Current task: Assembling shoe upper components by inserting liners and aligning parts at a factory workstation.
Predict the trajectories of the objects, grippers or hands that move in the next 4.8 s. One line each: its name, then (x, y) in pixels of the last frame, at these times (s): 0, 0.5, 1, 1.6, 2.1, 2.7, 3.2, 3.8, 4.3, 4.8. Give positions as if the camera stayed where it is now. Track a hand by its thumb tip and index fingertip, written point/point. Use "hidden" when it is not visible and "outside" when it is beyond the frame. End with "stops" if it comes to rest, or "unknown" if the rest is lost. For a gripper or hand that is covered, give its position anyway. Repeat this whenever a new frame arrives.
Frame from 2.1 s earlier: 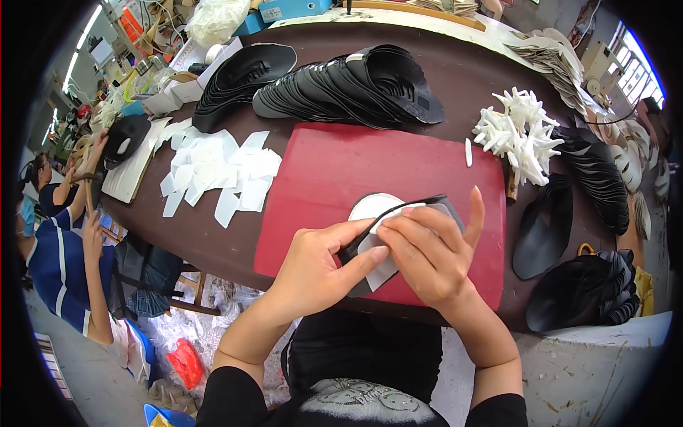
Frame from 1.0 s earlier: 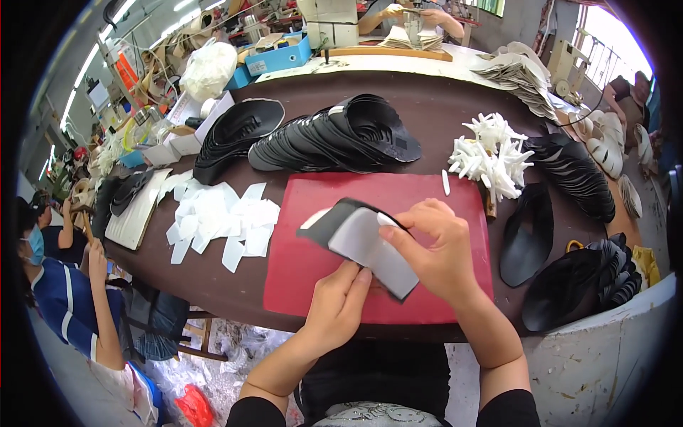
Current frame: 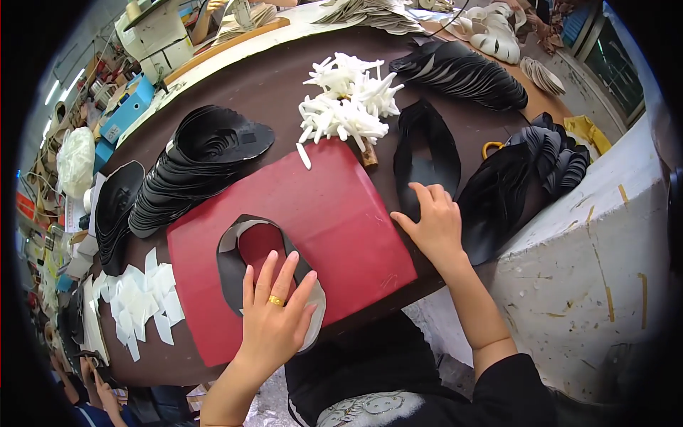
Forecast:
black shoe upper with white toe reinforcement: (265, 275) (271, 291) (271, 291) (271, 291) (271, 291) (271, 291) (271, 291) (271, 291) (271, 291) (266, 280)
black shoe liner: (427, 160) (430, 187) (373, 163) (309, 171) (277, 126) (272, 286) (273, 292) (275, 290) (273, 287) (274, 268)
left hand: (301, 298)/(305, 262) (411, 196)/(393, 187) (327, 162)/(331, 170) (252, 166)/(291, 204) (254, 179)/(278, 181) (260, 315)/(248, 300) (260, 315)/(243, 311) (265, 319)/(249, 315) (330, 340)/(309, 308) (329, 326)/(315, 295)
right hand: (411, 205)/(418, 194) (449, 205)/(460, 200) (364, 126)/(370, 115) (277, 141)/(275, 125) (259, 80)/(267, 83) (320, 294)/(314, 264) (324, 305)/(322, 286) (330, 305)/(325, 289) (322, 276)/(319, 258) (321, 254)/(314, 241)

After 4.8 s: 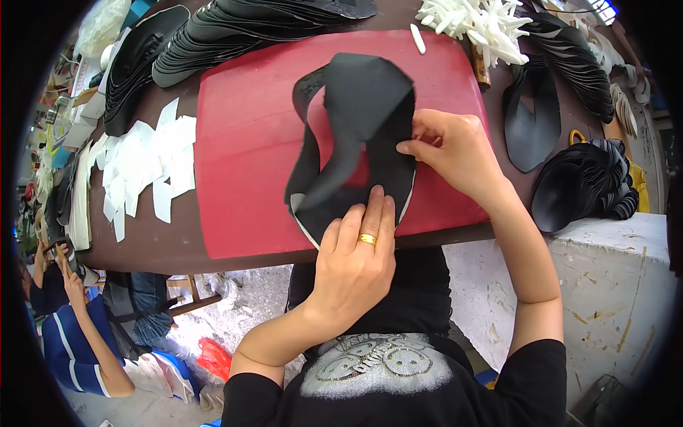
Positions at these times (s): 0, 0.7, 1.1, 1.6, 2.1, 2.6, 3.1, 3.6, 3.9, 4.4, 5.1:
black shoe upper with white toe reinforcement: (350, 155) (319, 171) (316, 164) (321, 172) (320, 167) (303, 150) (371, 96) (372, 103) (380, 198) (335, 182) (308, 157)
black shoe liner: (354, 144) (335, 161) (326, 170) (336, 163) (335, 158) (304, 157) (380, 93) (380, 97) (371, 132) (353, 203) (383, 183)
left hand: (388, 239)/(392, 196) (380, 225)/(380, 182) (377, 221)/(373, 182) (384, 206)/(375, 166) (374, 198)/(372, 162) (378, 164)/(374, 137) (395, 159)/(383, 126) (401, 162)/(394, 127) (358, 167)/(386, 122) (327, 75)/(329, 69) (323, 227)/(332, 186)
right hand: (413, 150)/(411, 131) (412, 120)/(402, 102) (400, 124)/(385, 112) (407, 104)/(416, 107) (412, 119)/(405, 99) (396, 95)/(387, 76) (428, 85)/(449, 84) (435, 99)/(438, 87) (390, 131)/(382, 127) (393, 166)/(381, 170) (431, 218)/(419, 210)

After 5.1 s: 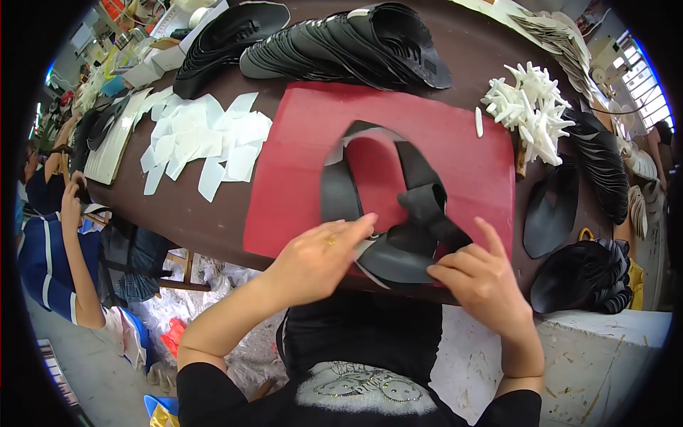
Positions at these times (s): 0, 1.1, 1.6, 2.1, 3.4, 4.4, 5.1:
black shoe upper with white toe reinforcement: (374, 197) (400, 195) stops
black shoe liner: (416, 237) (617, 260) (517, 249) (509, 220) (475, 276) (394, 207) (397, 209)
left hand: (358, 258)/(380, 227) (406, 278)/(419, 237) (473, 257)/(476, 220) (427, 261)/(429, 245) (468, 259)/(468, 277) (362, 232)/(347, 203) (359, 233)/(343, 213)
right hand: (447, 275)/(440, 267) (649, 180)/(633, 212) (541, 224)/(543, 233) (559, 198)/(562, 174) (503, 286)/(501, 302) (429, 240)/(432, 223) (428, 239)/(434, 222)

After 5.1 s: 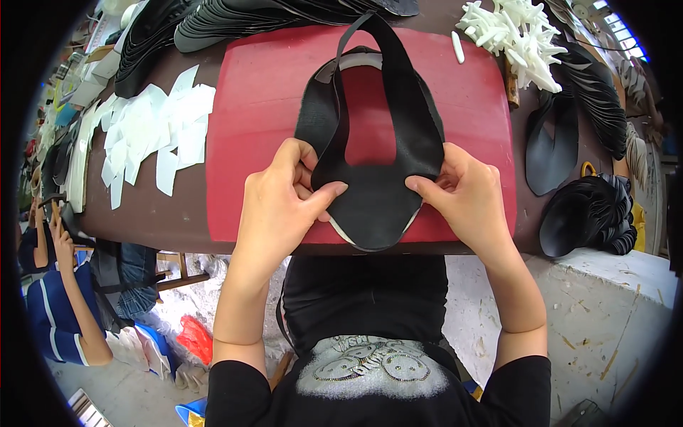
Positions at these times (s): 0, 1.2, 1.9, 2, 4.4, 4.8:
black shoe upper with white toe reinforcement: (368, 139) (370, 141) (353, 149) (347, 144) (429, 102) (460, 127)
black shoe liner: (376, 155) (378, 127) (359, 143) (349, 143) (449, 48) (432, 101)
left hand: (335, 191)/(312, 172) (413, 206)/(415, 158) (407, 186)/(408, 148) (402, 174)/(405, 137) (387, 156)/(387, 137) (386, 159)/(396, 137)
right hand: (419, 185)/(424, 165) (431, 116)/(423, 96) (442, 111)/(436, 90) (440, 103)/(434, 84) (431, 128)/(444, 129) (457, 117)/(465, 110)

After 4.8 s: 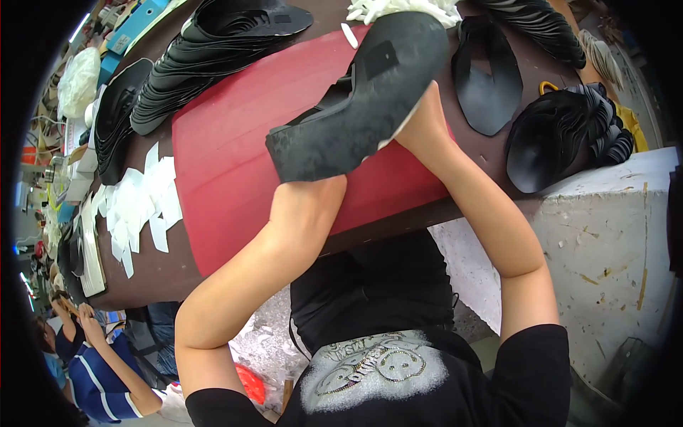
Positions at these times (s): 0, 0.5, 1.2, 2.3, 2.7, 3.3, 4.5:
black shoe upper with white toe reinforcement: (363, 107) (359, 102) (347, 81) (251, 192) (263, 198) (264, 193) (256, 174)
black shoe liner: (336, 96) (348, 96) (364, 96) (264, 210) (277, 216) (267, 216) (284, 150)
left hand: (318, 163)/(320, 141) (321, 156)/(327, 130) (326, 136)/(326, 129) (251, 236)/(243, 214) (261, 268)/(250, 232) (258, 265)/(242, 231) (231, 256)/(237, 254)
right hand: (365, 99)/(373, 89) (366, 101)/(375, 89) (400, 101)/(406, 81) (309, 196)/(291, 187) (336, 244)/(303, 208) (301, 280)/(262, 232) (261, 232)/(246, 221)

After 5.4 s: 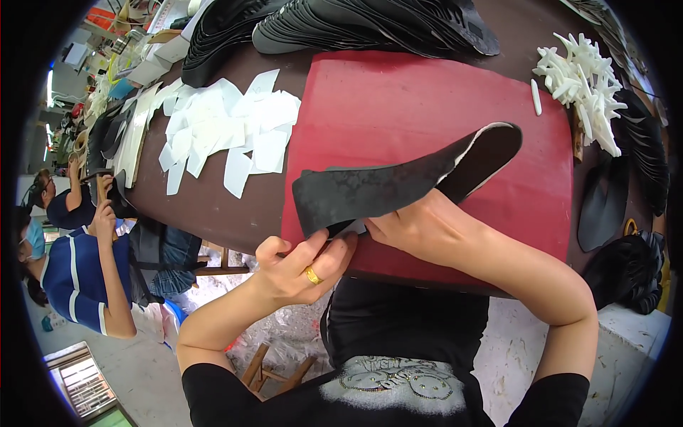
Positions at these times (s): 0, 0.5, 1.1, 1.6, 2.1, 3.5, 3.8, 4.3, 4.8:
black shoe upper with white toe reinforcement: (403, 181) (393, 209) (398, 136) (399, 143) (438, 149) (249, 9) (240, 6) stops
black shoe liner: (475, 165) (464, 179) (398, 138) (397, 138) (433, 143) (258, 3) outside outside outside
black shoe upper: (464, 21) (464, 21) (464, 21) (464, 21) (464, 21) (464, 21) (464, 21) (429, 5) (517, 122)
left hand: (331, 238)/(349, 236) (305, 257)/(313, 262) (356, 262)/(368, 260) (369, 242)/(377, 226) (384, 261)/(387, 249) (239, 41)/(234, 33) (245, 29)/(241, 17) (389, 40)/(404, 14) (429, 191)/(433, 86)
right hand: (379, 214)/(370, 208) (370, 242)/(363, 220) (421, 249)/(409, 233) (441, 237)/(431, 220) (446, 256)/(435, 242) (478, 204)/(474, 195) (472, 95)/(464, 67) (459, 39)/(450, 34) (524, 38)/(504, 32)

